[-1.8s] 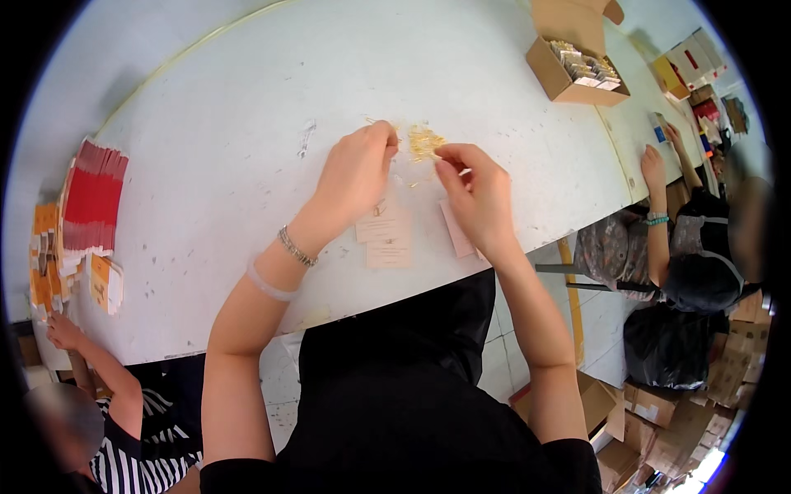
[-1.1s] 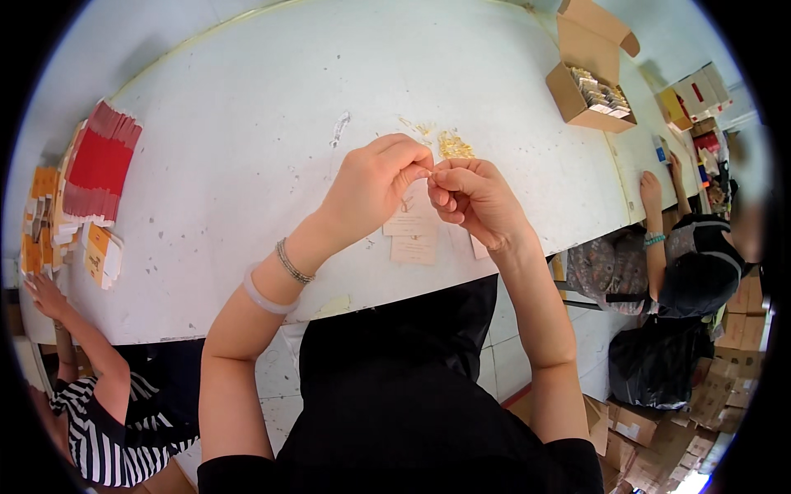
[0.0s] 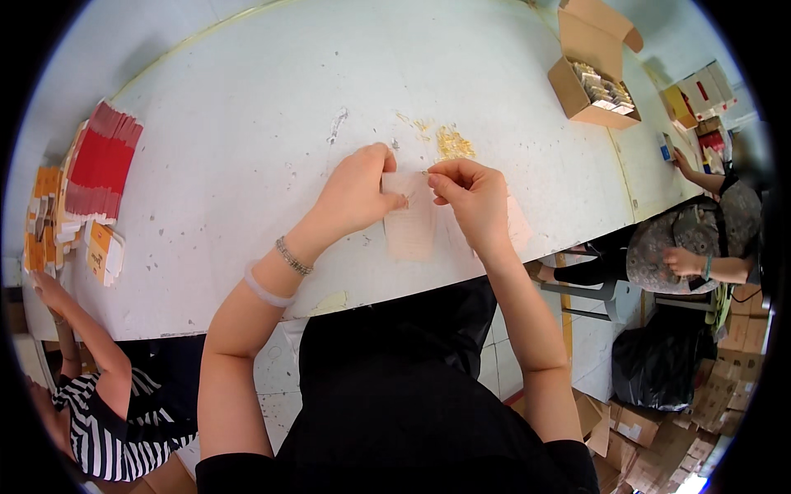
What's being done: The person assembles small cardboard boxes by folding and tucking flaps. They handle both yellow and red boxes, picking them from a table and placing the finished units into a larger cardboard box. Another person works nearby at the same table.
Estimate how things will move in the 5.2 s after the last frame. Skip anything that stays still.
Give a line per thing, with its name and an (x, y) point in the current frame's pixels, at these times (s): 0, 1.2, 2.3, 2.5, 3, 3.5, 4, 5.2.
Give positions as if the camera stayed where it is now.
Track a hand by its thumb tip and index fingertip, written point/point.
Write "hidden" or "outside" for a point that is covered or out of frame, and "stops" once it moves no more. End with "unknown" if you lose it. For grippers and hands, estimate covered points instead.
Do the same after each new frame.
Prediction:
pale pink paper tag: (405, 201) hidden hidden (551, 212) (512, 221) (527, 226) stops
left hand: (397, 199)/(385, 174) (455, 179)/(467, 159) (487, 182)/(500, 175) (509, 192)/(510, 173) (466, 194)/(461, 185) (435, 163)/(429, 160) (433, 174)/(436, 172) (434, 162)/(439, 160)
right hand: (433, 176)/(430, 176) (481, 174)/(478, 159) (518, 167)/(514, 166) (535, 158)/(531, 160) (500, 197)/(500, 194) (513, 182)/(511, 174) (452, 168)/(452, 183) (455, 151)/(453, 172)

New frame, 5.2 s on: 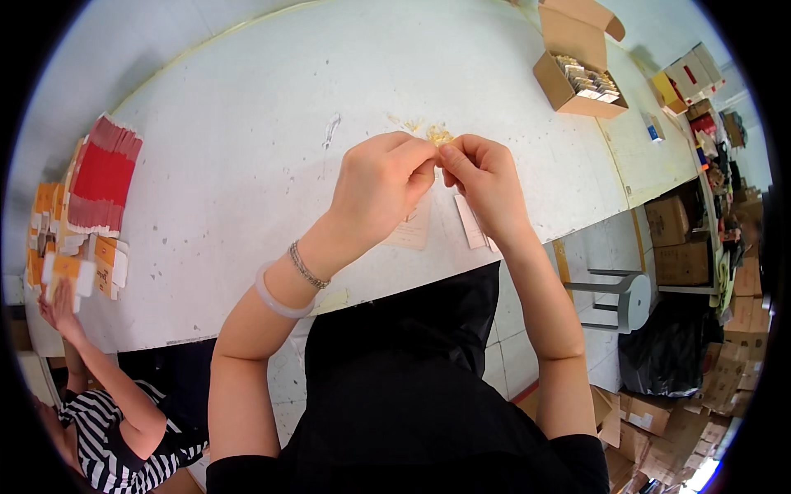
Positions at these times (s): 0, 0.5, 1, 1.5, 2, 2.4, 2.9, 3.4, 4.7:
pale pink paper tag: (414, 222) (414, 222) (414, 222) (414, 222) (410, 199) (421, 199) (495, 195) (497, 216) hidden
left hand: (422, 159)/(427, 157) (424, 157)/(432, 152) (432, 160)/(430, 162) (435, 183)/(432, 160) (407, 201)/(396, 177) (418, 196)/(410, 178) (487, 181)/(486, 177) (414, 160)/(419, 158) (433, 170)/(427, 153)
right hand: (442, 147)/(442, 168) (447, 149)/(448, 162) (448, 148)/(449, 167) (461, 145)/(453, 157) (429, 177)/(430, 188) (441, 169)/(441, 180) (508, 145)/(510, 147) (497, 184)/(498, 183) (454, 172)/(454, 174)

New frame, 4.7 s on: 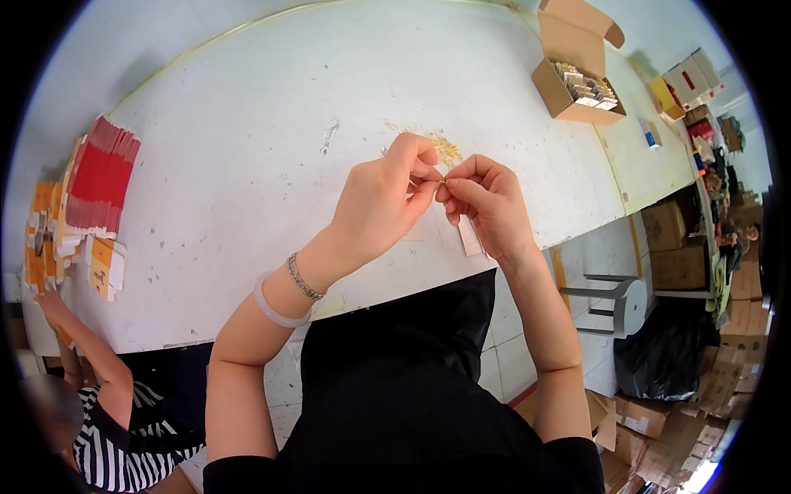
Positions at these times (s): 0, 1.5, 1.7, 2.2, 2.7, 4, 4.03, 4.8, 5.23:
pale pink paper tag: hidden (410, 185) (414, 194) (460, 209) (498, 222) hidden hidden hidden hidden
stack of pale pink tags: (471, 236) (471, 236) (471, 236) (471, 236) (471, 236) (565, 205) (573, 205) (665, 93) (633, 84)
left hand: (430, 178)/(424, 161) (403, 192)/(395, 176) (412, 194)/(404, 178) (423, 193)/(439, 181) (498, 224)/(489, 205) (534, 226)/(522, 222) (545, 228)/(533, 221) (638, 116)/(632, 114) (598, 98)/(597, 97)
right hand: (451, 180)/(451, 182) (431, 181)/(430, 177) (434, 173)/(432, 170) (458, 176)/(455, 171) (507, 188)/(505, 189) (560, 223)/(559, 207) (567, 223)/(564, 207) (640, 125)/(633, 127) (646, 148)/(642, 151)

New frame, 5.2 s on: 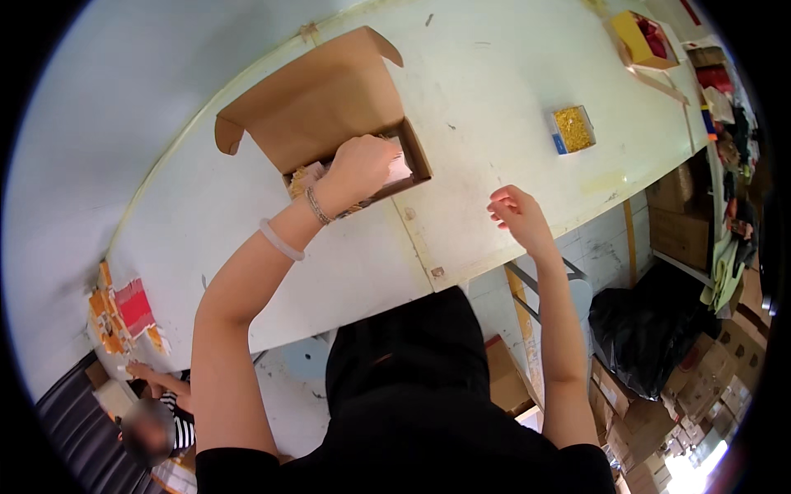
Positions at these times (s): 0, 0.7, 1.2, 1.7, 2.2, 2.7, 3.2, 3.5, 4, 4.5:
small blue box of gold pins: (572, 128) (568, 131) (568, 140) (424, 271) (315, 321) (296, 381) (313, 349) (306, 345) (312, 351) (323, 374)
left hand: (381, 169)/(384, 164) (387, 176)/(391, 166) (397, 181)/(397, 152) (310, 311)/(273, 317) (296, 350)/(273, 341) (303, 385)/(299, 373) (310, 351)/(311, 336) (304, 352)/(306, 336) (305, 352)/(308, 335) (311, 375)/(316, 357)
right hand: (492, 204)/(490, 204) (578, 148)/(571, 162) (577, 154)/(577, 157) (457, 263)/(454, 240) (340, 307)/(327, 285) (239, 275)/(219, 267) (290, 331)/(274, 326) (314, 359)/(300, 356) (288, 313)/(264, 304) (352, 336)/(346, 327)

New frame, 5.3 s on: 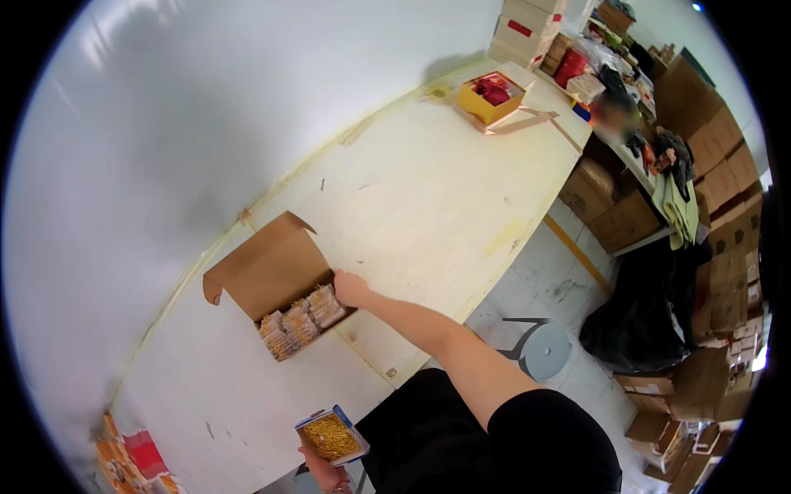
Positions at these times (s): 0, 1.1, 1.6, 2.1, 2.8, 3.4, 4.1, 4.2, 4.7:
open brown cardboard box of tags: (300, 311) (632, 156) (584, 99) (556, 78) (562, 76) (562, 76) hidden hidden hidden
small blue box of gold pins: (331, 437) (609, 227) (587, 145) (575, 128) (568, 118) hidden hidden hidden hidden
left hand: (299, 445)/(308, 428) (577, 210)/(568, 217) (565, 138)/(557, 144) (562, 126)/(556, 129) (565, 122)/(556, 117) (692, 123)/(695, 125) (508, 344)/(514, 354) (454, 406)/(455, 407) (342, 472)/(345, 468)
right hand: (337, 287)/(341, 282) (627, 194)/(624, 200) (586, 134)/(585, 140) (559, 111)/(559, 118) (594, 154)/(592, 155) (575, 215)/(573, 210) (514, 315)/(513, 318) (491, 332)/(496, 334) (341, 398)/(344, 397)

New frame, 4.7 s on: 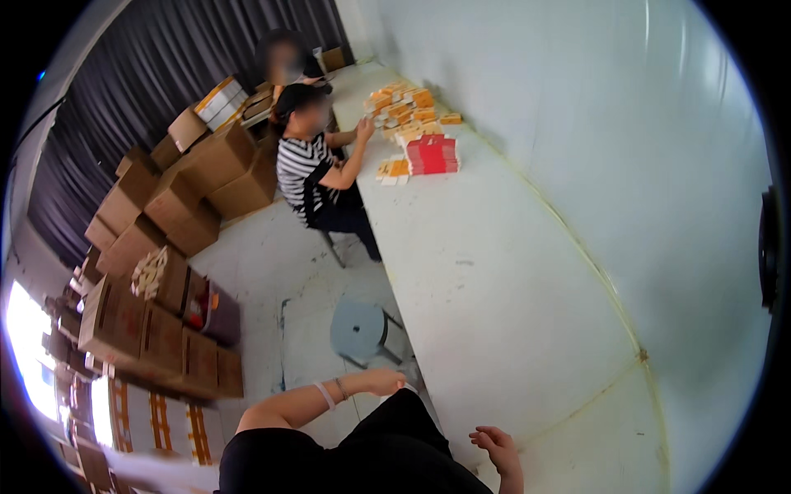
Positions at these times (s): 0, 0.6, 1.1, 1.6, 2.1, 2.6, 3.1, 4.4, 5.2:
stack of flat yellow cartons: (420, 131) (420, 131) (420, 131) (425, 139) (423, 133) (412, 171) (448, 226) (449, 278) (412, 240)
flat yellow Loacker carton: hidden hidden hidden hidden hidden hidden hidden (438, 255) (411, 268)
left hand: (394, 389)/(394, 391) (371, 231)/(370, 227) (381, 172)/(369, 170) (425, 146)/(417, 132) (425, 140)/(417, 129) (405, 166)/(418, 167) (446, 239)/(459, 214) (430, 245)/(443, 222) (398, 269)/(417, 255)
right hand: (479, 434)/(474, 430) (455, 343)/(456, 343) (422, 221)/(426, 213) (401, 215)/(404, 208) (398, 213)/(401, 205) (449, 205)/(455, 207) (456, 243)/(468, 242) (456, 263)/(474, 277) (418, 269)/(450, 274)

